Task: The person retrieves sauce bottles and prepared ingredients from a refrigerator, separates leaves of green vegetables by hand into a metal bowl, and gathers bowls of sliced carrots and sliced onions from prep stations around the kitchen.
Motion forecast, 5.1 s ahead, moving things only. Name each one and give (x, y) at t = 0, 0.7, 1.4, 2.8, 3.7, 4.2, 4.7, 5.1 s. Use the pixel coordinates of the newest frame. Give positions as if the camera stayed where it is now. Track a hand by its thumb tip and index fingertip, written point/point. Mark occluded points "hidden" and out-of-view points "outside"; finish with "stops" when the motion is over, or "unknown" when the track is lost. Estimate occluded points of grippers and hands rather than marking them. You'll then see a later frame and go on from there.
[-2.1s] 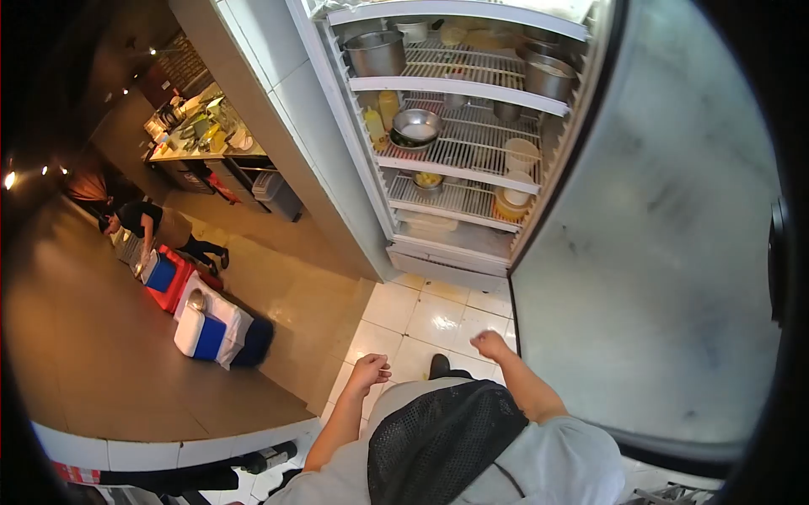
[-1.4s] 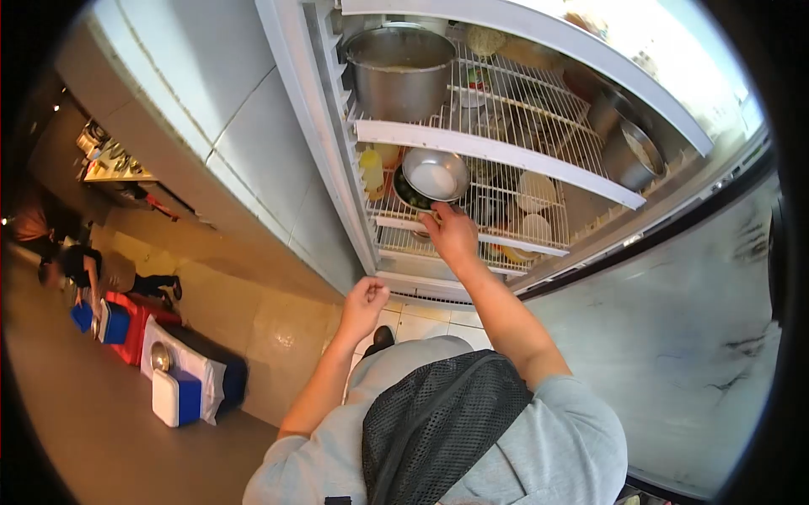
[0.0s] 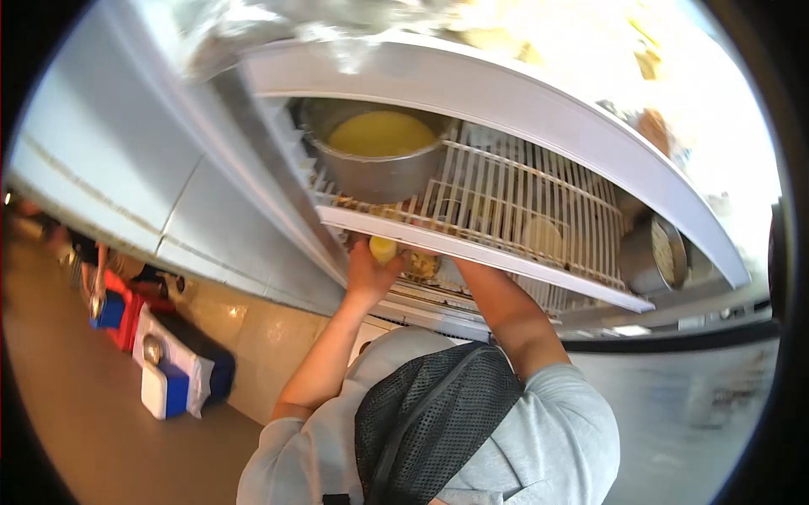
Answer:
steel pot of yellow liquid: (378, 148) (378, 148) (378, 148) (378, 148) (378, 148) (473, 190) outside outside
large orange sauce squeeze bottle: hidden hidden (370, 242) (374, 314) (390, 337) (400, 357) (435, 455) outside
small pale yellow squeeze bottle: (383, 247) (390, 251) (392, 268) hidden (372, 351) (380, 363) (409, 448) outside
steel cup of sliced pale vegetables: hidden hidden hidden (396, 388) (322, 383) (322, 377) (347, 441) outside
left hand: (405, 258)/(385, 231) (407, 266)/(400, 243) (410, 282)/(398, 252) (391, 352)/(385, 336) (372, 378)/(390, 345) (374, 385)/(393, 359) (396, 467)/(417, 456) outside
right hand: (417, 213)/(424, 198) (446, 225)/(448, 215) (584, 233)/(581, 234) (421, 389)/(407, 374) (358, 257)/(407, 182) (488, 286)/(545, 274) outside outside

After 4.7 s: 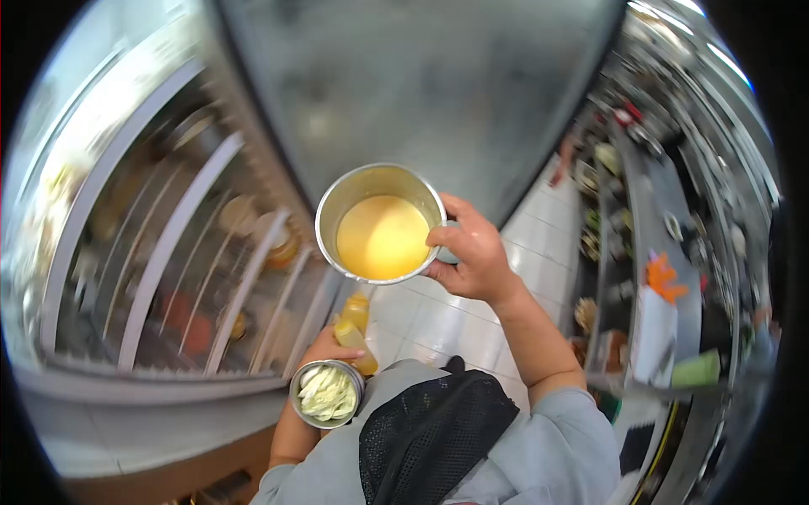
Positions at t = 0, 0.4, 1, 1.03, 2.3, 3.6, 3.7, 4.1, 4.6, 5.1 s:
glass refrigerator door: (417, 88) (417, 88) (441, 33) (445, 31) (493, 35) hidden hidden hidden hidden hidden
steel pot of yellow liquid: (380, 225) (601, 201) (574, 111) (573, 110) (468, 58) (516, 49) (525, 54) (541, 57) (548, 50) (547, 44)
large orange sauce squeeze bottle: (356, 318) (477, 313) (537, 251) (540, 250) (492, 171) (483, 60) (491, 62) (513, 56) (527, 50) (532, 42)
small pale yellow squeeze bottle: (351, 341) (465, 330) (527, 270) (531, 268) (498, 187) (478, 61) (484, 63) (508, 56) (524, 50) (530, 42)
steel cup of sliced pale vegetables: (326, 394) (421, 380) (491, 301) (496, 298) (507, 226) (459, 58) (465, 58) (493, 50) (511, 45) (522, 39)
left hand: (363, 356)/(363, 334) (473, 348)/(470, 332) (537, 285)/(535, 266) (540, 282)/(537, 263) (512, 190)/(495, 181) (481, 60)/(481, 65) (486, 62)/(487, 67) (509, 56)/(510, 59) (525, 50)/(527, 52) (532, 43)/(531, 44)
right hand: (419, 266)/(433, 238) (609, 237)/(623, 222) (582, 134)/(589, 128) (582, 133)/(589, 127) (498, 80)/(496, 62) (519, 58)/(524, 56) (527, 63)/(532, 61) (543, 64)/(547, 63) (550, 56)/(554, 56) (547, 49)/(550, 49)

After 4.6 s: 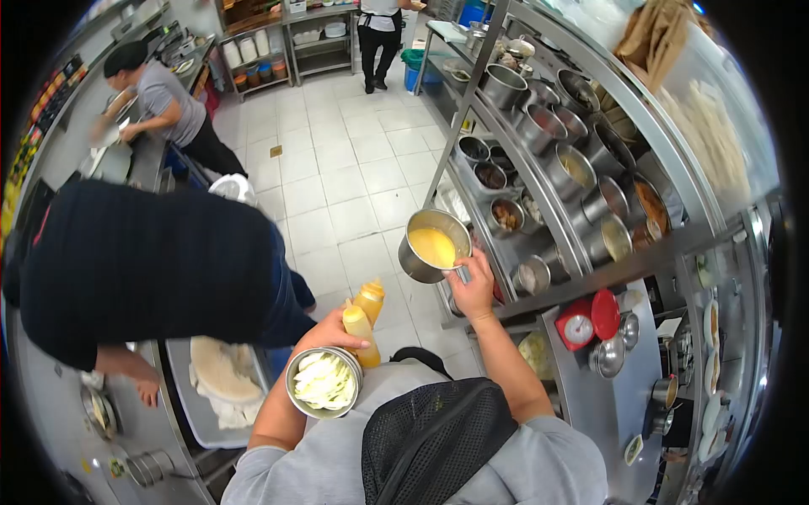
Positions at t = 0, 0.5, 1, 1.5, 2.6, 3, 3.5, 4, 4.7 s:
steel pot of yellow liquid: (434, 246) (390, 112) (371, 58) (407, 32) (496, 13) (506, 31) stops
large orange sauce squeeze bottle: (368, 308) (349, 161) (335, 77) (369, 36) (417, 3) (422, 4) (443, 6) (455, 4) (459, 13)
small pale yellow squeeze bottle: (359, 331) (346, 171) (329, 80) (362, 35) (413, 2) (419, 2) (436, 4) (447, 2) (450, 13)
steel cup of sliced pale vegetables: (324, 381) (318, 208) (305, 94) (340, 36) (400, 0) (409, 1) outside outside (458, 23)
left hand: (368, 346)/(371, 321) (354, 178)/(353, 170) (334, 82)/(336, 81) (365, 35)/(366, 38) (415, 2)/(416, 4) (421, 2)/(423, 5) (432, 4)/(441, 6) (442, 2)/(448, 4) (448, 14)/(454, 12)
right hand: (447, 269)/(460, 261) (397, 124)/(406, 118) (374, 62)/(382, 60) (408, 36)/(415, 34) (496, 12)/(501, 14) (502, 33)/(508, 36) outside outside (455, 20)/(458, 28)

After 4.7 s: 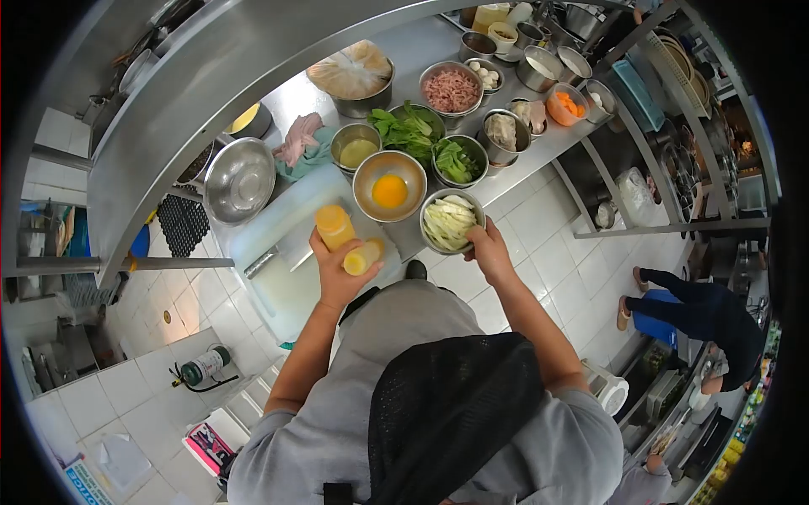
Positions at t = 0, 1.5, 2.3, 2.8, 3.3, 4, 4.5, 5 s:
large orange sauce squeeze bottle: (335, 229) (469, 176) (518, 67) (508, 59) stops
small pale yellow squeeze bottle: (363, 258) (509, 197) (525, 71) (518, 57) stops
steel cup of sliced pale vegetables: (451, 221) hidden (445, 187) stops
small steel cup for greens: (459, 162) (459, 162) (459, 162) (459, 162) (459, 162) (452, 141) (434, 117) (301, 258)
bunch of bok choy leaves: (456, 160) (456, 160) (456, 160) (456, 160) (456, 160) (453, 143) (432, 118) (302, 256)
left hand: (378, 263)/(362, 244) (528, 208)/(522, 180) (539, 68)/(535, 47) (520, 61)/(518, 35) (393, 112)/(379, 109) (439, 127)/(432, 130) (417, 103)/(413, 109) (278, 248)/(273, 258)
right hand: (470, 230)/(466, 218) (542, 201)/(544, 168) (543, 61)/(547, 53) (543, 55)/(545, 41) (581, 226)/(580, 226) (470, 153)/(467, 158) (486, 136)/(482, 137) (312, 143)/(314, 130)

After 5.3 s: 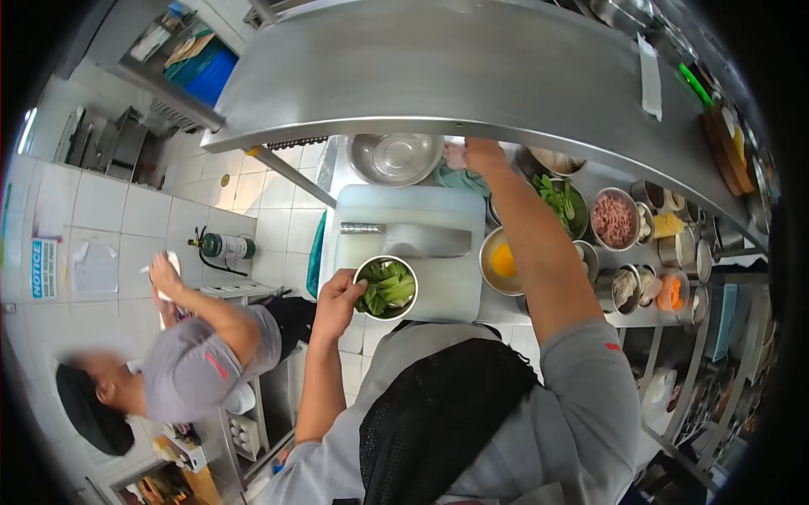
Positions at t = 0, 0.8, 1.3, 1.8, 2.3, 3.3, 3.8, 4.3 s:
small steel cup for greens: (384, 288) (457, 209) (536, 460) (523, 414) (409, 291) hidden hidden (408, 288)
pink cloth: (455, 155) (576, 252) (563, 461) (511, 482) (555, 387) (554, 320) stops
steel bowl of leafy greens: (560, 206) (560, 206) (560, 206) (560, 206) (560, 206) (560, 206) (561, 210) (547, 163)
bunch of bok choy leaves: (386, 288) (445, 210) (526, 443) (521, 402) (408, 278) hidden hidden (399, 279)
left hand: (364, 285)/(361, 295) (425, 213)/(431, 202) (536, 430)/(538, 431) (517, 398)/(518, 390) (390, 282)/(380, 284) (549, 159)/(546, 160) (546, 173)/(547, 174) (513, 135)/(514, 142)
right hand: (464, 153)/(469, 143) (632, 258)/(625, 250) (574, 483)/(580, 462) (519, 501)/(538, 483) (569, 400)/(567, 387) (488, 447)/(476, 444) (475, 425)/(465, 424) (478, 427)/(471, 428)

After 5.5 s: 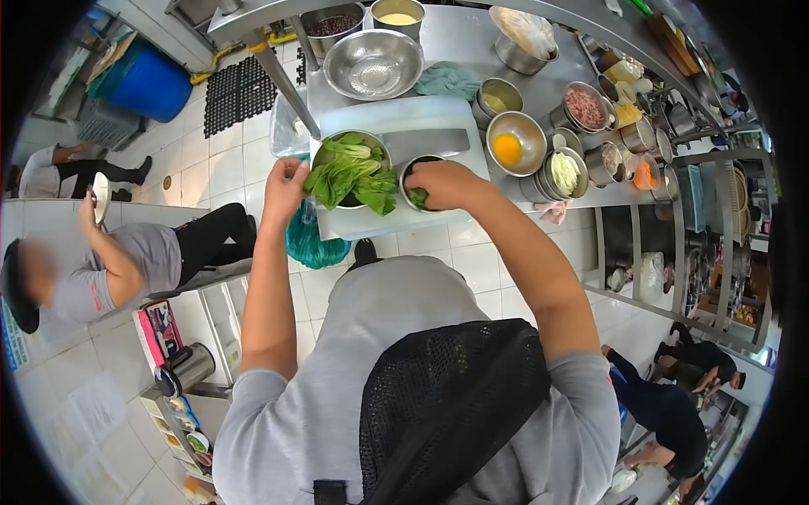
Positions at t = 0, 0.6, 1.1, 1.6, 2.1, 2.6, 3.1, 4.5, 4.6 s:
bunch of bok choy leaves: (417, 194) (438, 159) (342, 155) (342, 167) (391, 161) (344, 168) (341, 176) (280, 204) (279, 202)
left hand: (308, 165)/(304, 166) (429, 170)/(432, 144) (363, 154)/(364, 146) (353, 161)/(360, 157) (383, 139)/(420, 143) (338, 180)/(354, 152) (338, 175)/(353, 165) (274, 201)/(281, 196) (274, 199)/(281, 194)
right hand: (430, 193)/(414, 186) (441, 154)/(439, 146) (427, 187)/(419, 183) (434, 171)/(428, 161) (427, 166)/(400, 152) (435, 192)/(418, 192) (431, 139)/(424, 129) (363, 159)/(355, 154) (363, 152)/(357, 148)

